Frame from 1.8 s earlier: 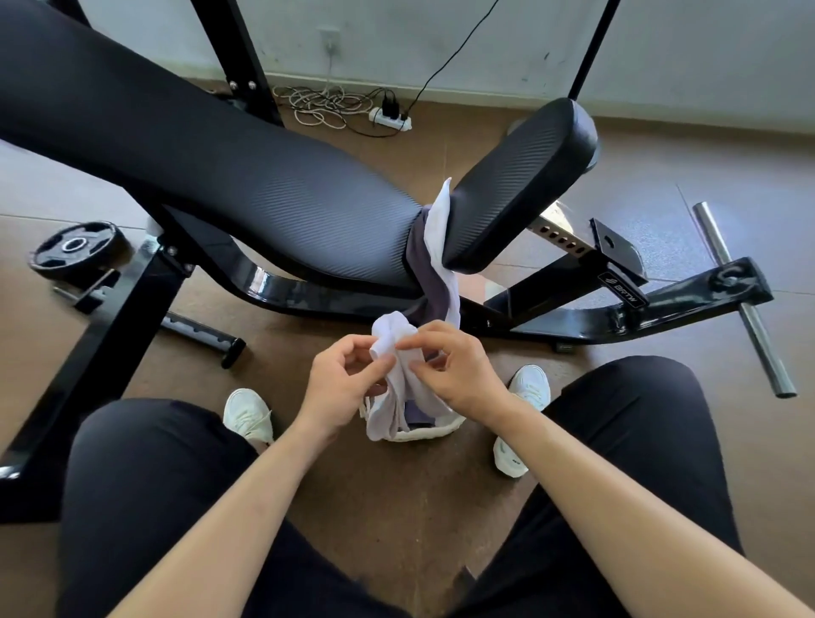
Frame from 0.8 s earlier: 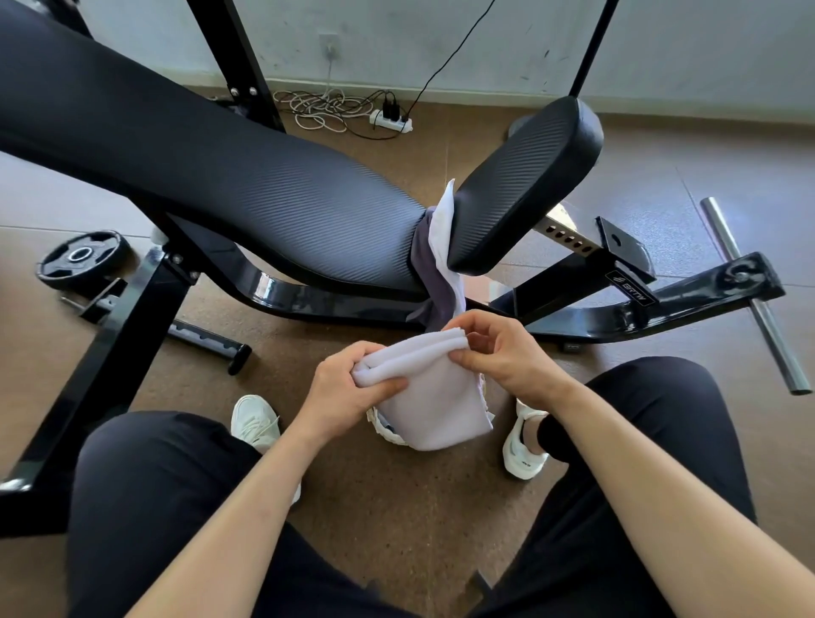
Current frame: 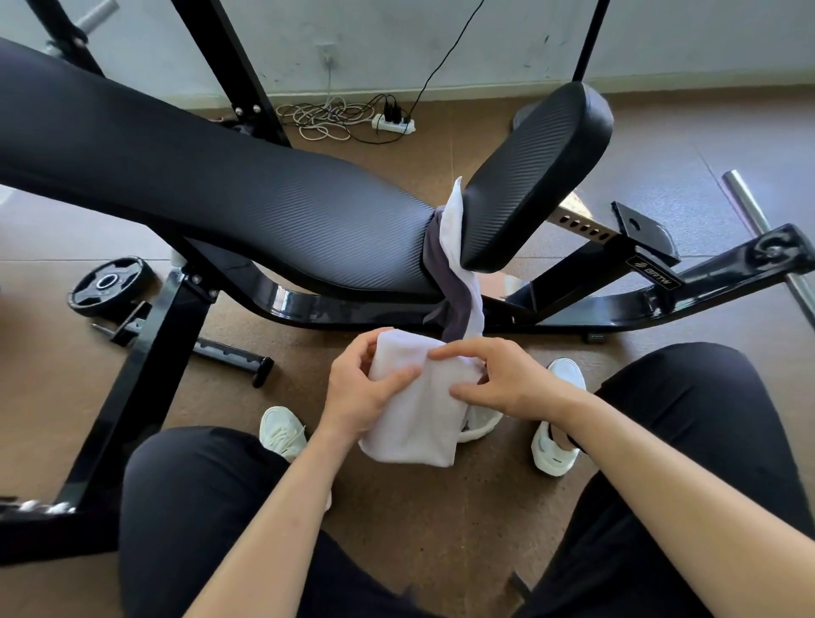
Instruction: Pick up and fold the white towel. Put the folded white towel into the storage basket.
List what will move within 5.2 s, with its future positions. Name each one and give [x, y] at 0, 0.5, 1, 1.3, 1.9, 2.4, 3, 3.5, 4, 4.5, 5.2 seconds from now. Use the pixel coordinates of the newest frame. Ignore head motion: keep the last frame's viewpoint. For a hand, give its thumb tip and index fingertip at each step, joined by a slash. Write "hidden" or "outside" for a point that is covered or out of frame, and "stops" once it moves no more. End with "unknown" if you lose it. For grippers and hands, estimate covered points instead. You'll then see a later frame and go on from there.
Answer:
white towel: [415, 401] [435, 390] [441, 402] [438, 386] [439, 358] [433, 360] [435, 362] [453, 369] [449, 375] [467, 406] [473, 387]
left hand: [417, 367]/[395, 330] [428, 399]/[422, 339] [428, 407]/[444, 359] [436, 407]/[426, 338] [396, 355]/[389, 341] [395, 353]/[400, 333] [407, 366]/[400, 369] [445, 384]/[420, 349] [461, 383]/[447, 333] [480, 410]/[466, 380] [452, 414]/[450, 389]
right hand: [455, 385]/[433, 353] [461, 381]/[447, 349] [450, 355]/[452, 374] [463, 354]/[465, 362] [481, 338]/[470, 350] [473, 346]/[460, 361] [459, 347]/[455, 353] [464, 349]/[454, 327] [460, 351]/[461, 323] [475, 414]/[466, 376] [477, 404]/[470, 366]

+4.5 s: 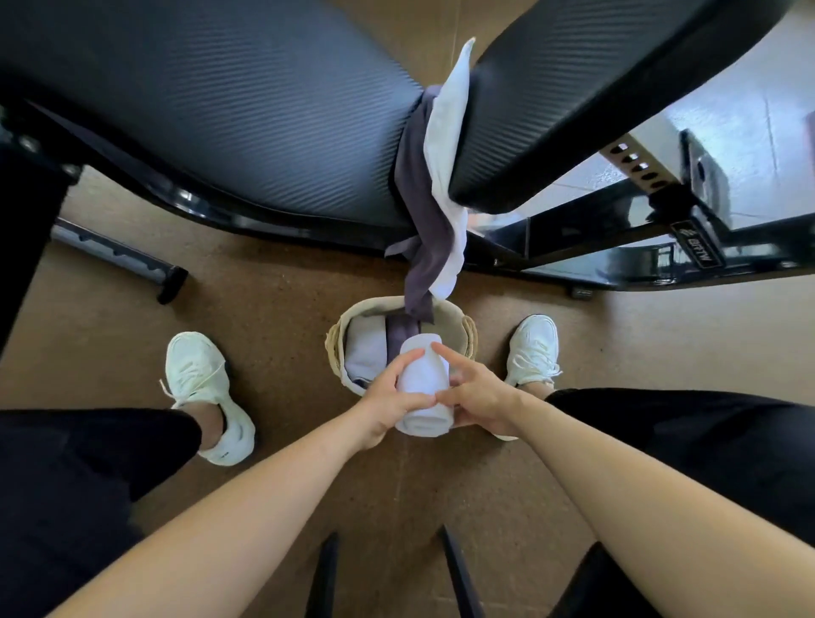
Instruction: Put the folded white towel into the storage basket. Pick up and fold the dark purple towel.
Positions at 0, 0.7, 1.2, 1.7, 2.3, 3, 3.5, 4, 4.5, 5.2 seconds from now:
white towel: [424, 382] [437, 341] [434, 346] [439, 336] [435, 352] stops
dark purple towel: [423, 210] [423, 210] [423, 210] [423, 210] [423, 210] [347, 203] [172, 205] [163, 193] [307, 235] [396, 500]
white towel: [446, 159] [446, 159] [446, 159] [446, 159] [446, 159] [435, 176] [378, 163] [407, 149] outside outside
left hand: [440, 397]/[428, 350] [405, 374]/[407, 341] [399, 383]/[398, 351] [397, 386]/[396, 354] [415, 284]/[411, 273] [287, 186]/[307, 199] [120, 193]/[149, 198] [141, 156]/[169, 153] [316, 139]/[338, 133] [424, 246]/[431, 221]
right hand: [433, 400]/[429, 345] [435, 361]/[435, 315] [435, 368]/[433, 321] [400, 370]/[417, 336] [449, 269]/[460, 263] [449, 232]/[447, 235] [372, 202]/[397, 194] [418, 116]/[410, 118] outside [612, 205]/[590, 167]

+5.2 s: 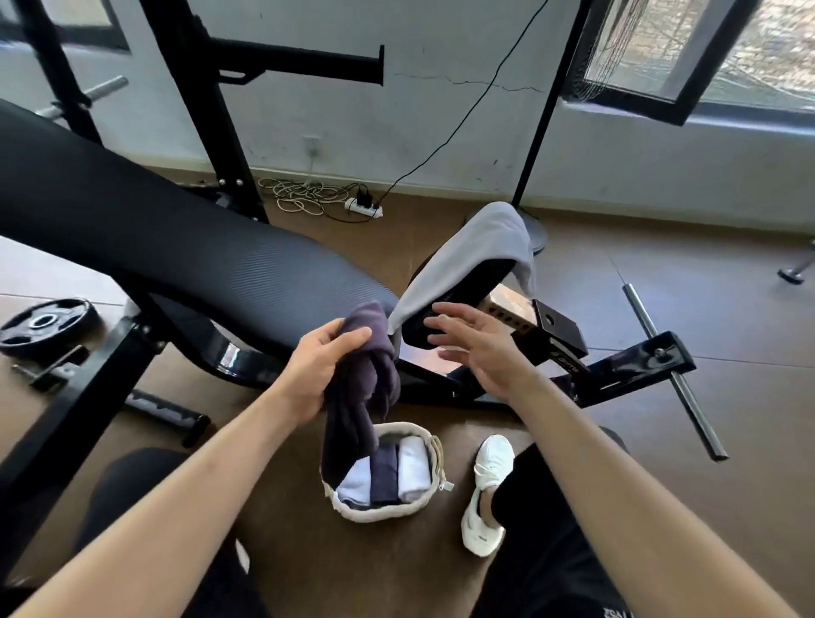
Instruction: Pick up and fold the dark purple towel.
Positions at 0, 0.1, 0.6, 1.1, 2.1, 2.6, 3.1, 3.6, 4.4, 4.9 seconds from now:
dark purple towel: [360, 382] [366, 393] [374, 463] [406, 469] [329, 528] [335, 523] [327, 481] [343, 452] [374, 475] [357, 497]
left hand: [371, 332]/[375, 328] [379, 361]/[383, 341] [337, 445]/[339, 440] [378, 502]/[367, 460] [342, 469]/[335, 480] [334, 467]/[344, 473] [275, 433]/[284, 442] [261, 433]/[266, 436] [316, 490]/[310, 508] [342, 485]/[339, 493]
right hand: [439, 321]/[435, 311] [394, 368]/[394, 335] [389, 427]/[384, 444] [394, 412]/[379, 421] [356, 463]/[358, 461] [335, 489]/[336, 467] [402, 478]/[383, 453] [396, 427]/[392, 428] [493, 372]/[483, 390] [372, 470]/[371, 456]

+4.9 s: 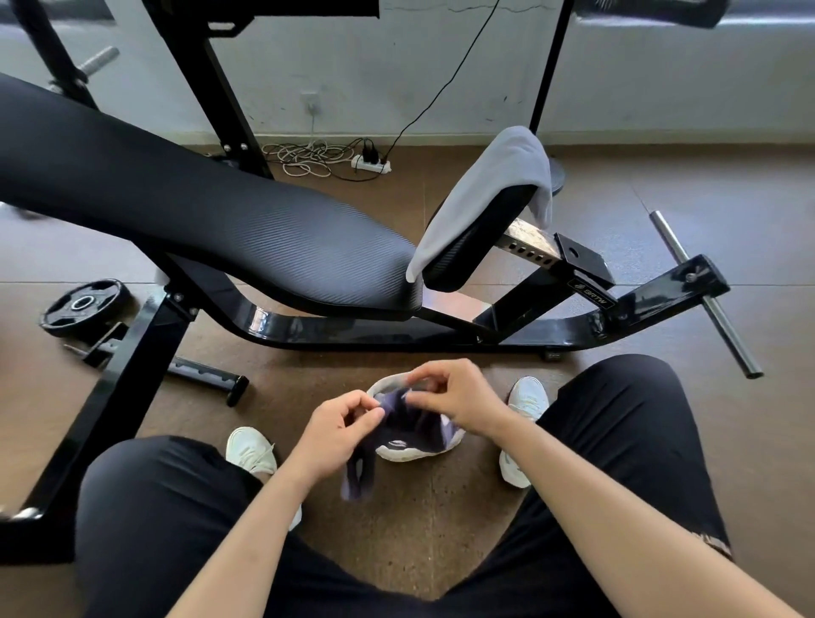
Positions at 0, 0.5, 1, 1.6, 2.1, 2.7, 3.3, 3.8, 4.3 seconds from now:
dark purple towel: [395, 431] [392, 466] [418, 397] [427, 401] [382, 428] [403, 444] [403, 448] [404, 426] [419, 403]
left hand: [382, 413]/[380, 419] [384, 423]/[384, 427] [373, 424]/[373, 429] [356, 396]/[357, 399] [369, 406]/[370, 393] [383, 407]/[384, 396] [373, 419]/[389, 393] [395, 427]/[395, 389] [385, 436]/[386, 429]
right hand: [408, 398]/[406, 386] [393, 412]/[402, 409] [486, 315]/[491, 322] [489, 327]/[496, 326] [419, 380]/[424, 378] [392, 394]/[389, 389] [391, 399]/[391, 389] [414, 391]/[411, 387] [448, 333]/[448, 329]

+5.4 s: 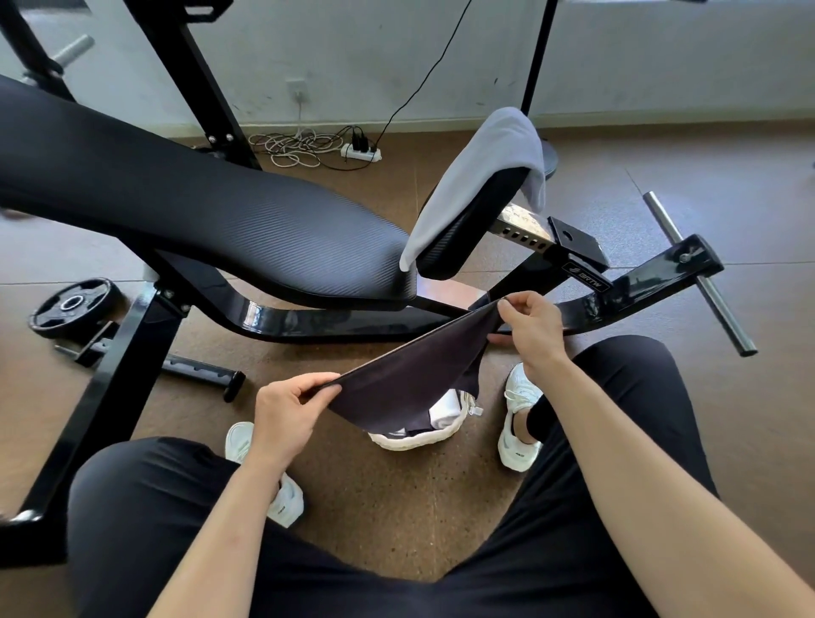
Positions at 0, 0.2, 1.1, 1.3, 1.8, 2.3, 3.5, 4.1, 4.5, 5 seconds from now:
dark purple towel: [414, 378] [404, 371] [380, 383] [375, 372] [393, 397] [394, 415] [404, 405] [377, 412] [386, 442] [407, 403]
left hand: [334, 390]/[338, 375] [313, 369]/[318, 360] [288, 358]/[291, 351] [289, 361]/[289, 359] [345, 378]/[347, 376] [378, 391]/[380, 379] [365, 412]/[362, 400] [365, 386]/[367, 377] [360, 383]/[364, 378] [390, 424]/[392, 405]
right hand: [502, 304]/[501, 304] [497, 300]/[497, 301] [475, 328]/[473, 329] [474, 325]/[473, 326] [422, 350]/[424, 349] [390, 380]/[387, 374] [420, 363]/[420, 357] [392, 393]/[378, 358] [389, 409]/[373, 400] [426, 368]/[405, 359]

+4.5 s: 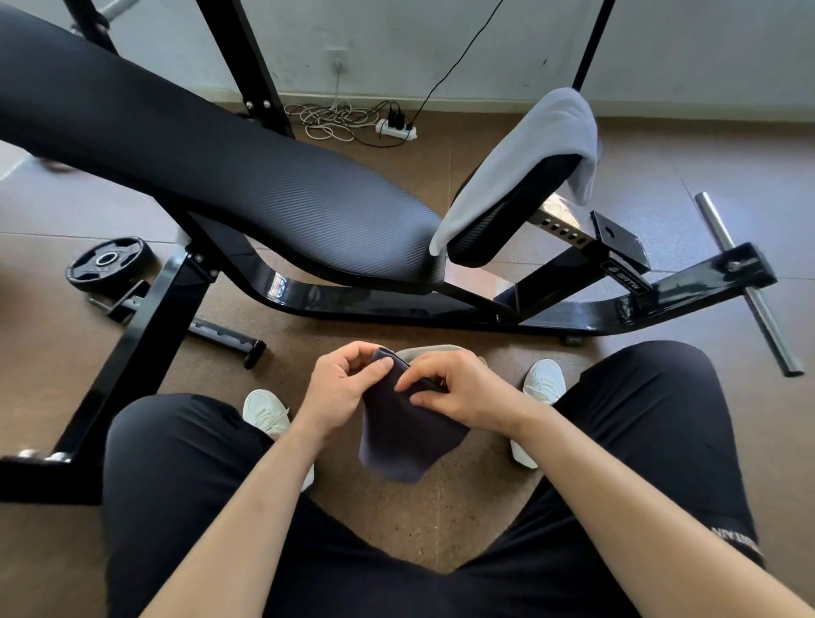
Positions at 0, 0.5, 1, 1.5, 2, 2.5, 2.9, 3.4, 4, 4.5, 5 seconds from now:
dark purple towel: [407, 427] [432, 390] [478, 336] [519, 339] [473, 367] [461, 346] [438, 358] [421, 386] [421, 392] [423, 380] [397, 392]
left hand: [385, 365]/[389, 360] [412, 409]/[415, 390] [391, 422]/[398, 419] [404, 394]/[403, 369] [404, 426]/[405, 424] [366, 362]/[368, 358] [363, 351]/[365, 347] [397, 366]/[393, 358] [399, 369]/[416, 357] [406, 399]/[395, 340] [365, 340]/[365, 341]
right hand: [414, 394]/[398, 383] [456, 357]/[436, 346] [535, 285]/[529, 261] [509, 313]/[496, 304] [526, 296]/[515, 283] [544, 288]/[542, 271] [508, 316]/[510, 310] [427, 358]/[429, 354] [406, 374]/[425, 356] [437, 354]/[433, 345] [442, 367]/[425, 335]

